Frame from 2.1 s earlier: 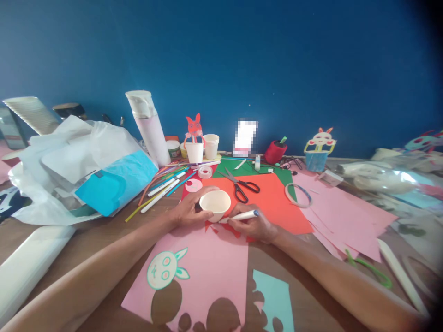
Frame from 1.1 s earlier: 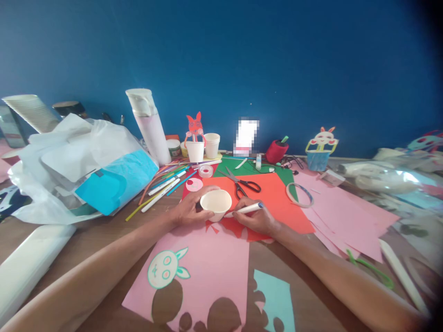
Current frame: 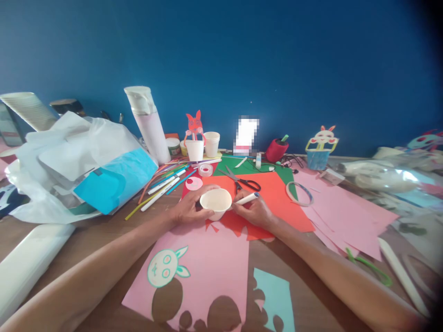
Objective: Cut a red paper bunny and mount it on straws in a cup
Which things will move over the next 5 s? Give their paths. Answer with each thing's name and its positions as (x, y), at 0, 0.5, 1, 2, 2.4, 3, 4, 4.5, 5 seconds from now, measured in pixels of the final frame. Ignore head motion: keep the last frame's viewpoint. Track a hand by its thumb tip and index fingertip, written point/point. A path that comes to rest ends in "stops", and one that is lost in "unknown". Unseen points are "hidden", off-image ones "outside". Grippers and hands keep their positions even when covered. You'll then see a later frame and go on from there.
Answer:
white marker pen: (244, 200) (241, 195) (237, 188) (234, 184) (230, 181) (221, 177) (208, 177) (203, 178) (198, 180)
right hand: (234, 205)/(235, 206) (232, 200)/(233, 204) (230, 196)/(228, 197) (228, 194)/(225, 193) (225, 191)/(223, 191) (217, 188)/(217, 187) (207, 188)/(208, 191) (205, 190)/(208, 193) (209, 192)/(209, 192)

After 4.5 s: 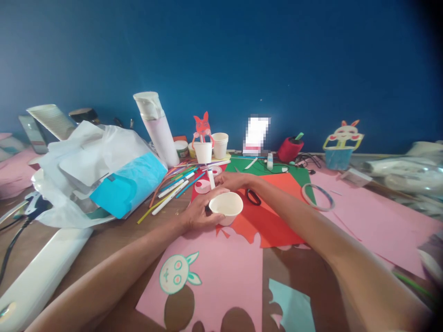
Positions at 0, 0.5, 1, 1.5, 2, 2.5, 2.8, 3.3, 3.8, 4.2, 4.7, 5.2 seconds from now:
white paper cup: (226, 207) (226, 207) (227, 207) (226, 207) (220, 198) (224, 202) (226, 205) stops
white marker pen: (212, 181) (208, 183) (205, 187) (214, 174) (261, 181) (271, 224) (274, 220) (276, 216) (272, 216) (237, 255) (225, 249) (228, 252)
dark blue marker cap: (208, 210) (208, 209) (208, 209) (207, 209) (202, 200) (206, 204) (208, 207) stops
left hand: (222, 217)/(228, 191) (223, 215)/(229, 193) (224, 215)/(230, 191) (222, 215)/(228, 191) (219, 201)/(221, 181) (224, 209)/(225, 185) (225, 213)/(226, 189) (225, 215)/(227, 190) stops
right hand: (215, 193)/(217, 196) (218, 195)/(218, 195) (216, 197)/(216, 194) (211, 183)/(216, 184) (254, 182)/(254, 184) (259, 227)/(258, 224) (260, 222)/(260, 220) (263, 219)/(263, 217) (261, 219)/(262, 217) (233, 251)/(223, 244) (224, 237)/(219, 235) (227, 241)/(222, 239)

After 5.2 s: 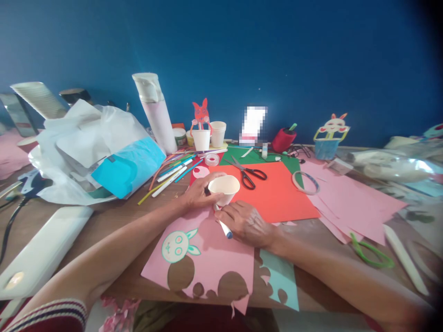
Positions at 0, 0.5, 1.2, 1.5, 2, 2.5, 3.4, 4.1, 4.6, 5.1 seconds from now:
white paper cup: (224, 188) (224, 189) (224, 189) (224, 189) (208, 170) (198, 165) stops
white marker pen: (224, 227) (234, 230) (247, 224) (260, 207) (248, 210) (242, 203) (251, 198) (248, 203) (247, 204) (245, 209)
dark blue marker cap: (208, 191) (207, 191) (207, 191) (207, 191) (192, 174) (183, 170) (182, 168) (213, 185) (219, 194) (215, 192)
left hand: (221, 195)/(226, 176) (222, 195)/(225, 176) (222, 195)/(225, 176) (222, 195)/(225, 176) (207, 175)/(208, 157) (197, 169)/(195, 152) (194, 168)/(192, 149) (221, 189)/(228, 179) (224, 185)/(226, 178) (214, 192)/(222, 180)
right hand: (224, 218)/(219, 217) (231, 222)/(226, 221) (244, 226)/(237, 219) (254, 210)/(249, 203) (248, 214)/(240, 206) (241, 233)/(236, 200) (250, 212)/(243, 198) (248, 217)/(242, 206) (252, 218)/(243, 208) (252, 217)/(242, 206)

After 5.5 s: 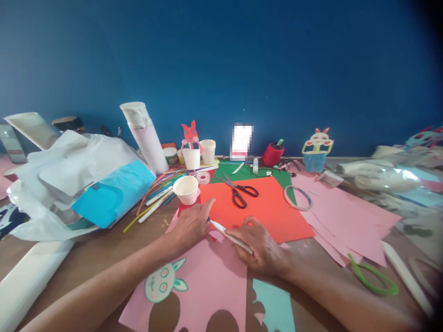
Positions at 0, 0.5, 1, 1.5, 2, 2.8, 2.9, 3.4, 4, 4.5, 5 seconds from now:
white marker pen: (231, 237) (232, 232) (233, 229) (232, 229) (227, 231) (183, 225) (182, 223) (176, 223) stops
dark blue marker cap: (208, 219) (209, 213) (214, 216) (218, 218) (212, 220) hidden hidden hidden hidden hidden hidden
left hand: (208, 221)/(215, 202) (207, 220)/(215, 214) (213, 219)/(219, 217) (219, 222)/(229, 221) (216, 223)/(221, 226) (172, 218)/(173, 222) (170, 216)/(171, 218) (173, 216)/(172, 223) (202, 215)/(206, 215) (206, 207)/(203, 212) (205, 204)/(203, 207)
right hand: (239, 243)/(226, 235) (239, 239)/(228, 230) (239, 234)/(229, 228) (239, 237)/(230, 230) (237, 237)/(231, 227) (242, 202)/(244, 199) (242, 201)/(245, 198) (243, 202)/(248, 193) (244, 203)/(249, 194) stops

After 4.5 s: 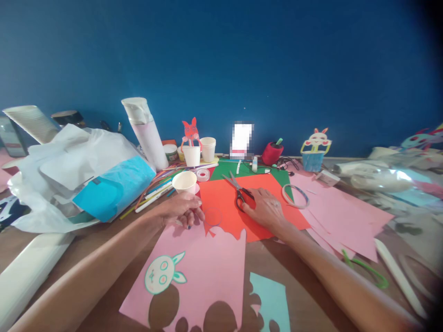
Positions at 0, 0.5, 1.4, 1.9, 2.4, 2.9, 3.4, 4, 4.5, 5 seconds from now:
black-handled scissors: (239, 191) (240, 191) (244, 197) (237, 193) (237, 195) (234, 203) (245, 195) (281, 178) (239, 207) (231, 224)
red-orange paper sheet: (251, 206) (251, 206) (253, 210) (252, 209) (248, 197) (245, 192) (243, 192) (244, 196) (244, 195) (245, 192)
left hand: (205, 203)/(203, 207) (204, 200)/(203, 203) (216, 207)/(213, 219) (215, 208)/(211, 220) (213, 202)/(212, 213) (212, 199)/(209, 208) (210, 197)/(210, 204) (210, 199)/(211, 206) (210, 198)/(208, 206) (211, 198)/(209, 209)
right hand: (243, 200)/(247, 191) (245, 200)/(249, 192) (250, 205)/(254, 204) (242, 200)/(236, 196) (239, 208)/(235, 197) (237, 217)/(234, 204) (245, 210)/(244, 197) (276, 182)/(279, 180) (242, 221)/(240, 209) (235, 244)/(232, 224)

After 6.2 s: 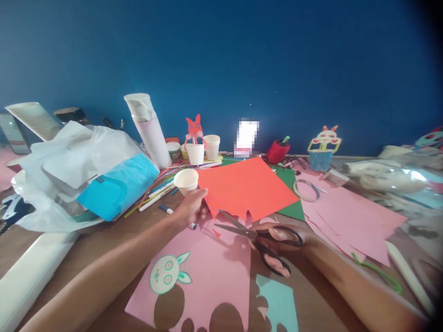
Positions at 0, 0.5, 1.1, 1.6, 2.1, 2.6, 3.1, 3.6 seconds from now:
black-handled scissors: (252, 235) (245, 229) (243, 215) (240, 212) (237, 214) (237, 216) stops
red-orange paper sheet: (246, 188) (247, 188) (251, 182) (253, 181) (251, 181) stops
left hand: (210, 190)/(210, 197) (211, 190)/(211, 197) (227, 198)/(223, 197) (232, 198)/(229, 197) (230, 200)/(229, 203) stops
right hand: (275, 233)/(258, 252) (252, 226)/(244, 245) (245, 211)/(233, 239) (240, 207)/(226, 222) (236, 212)/(224, 228) (238, 213)/(221, 231) (239, 214)/(221, 228) (240, 214)/(224, 223)

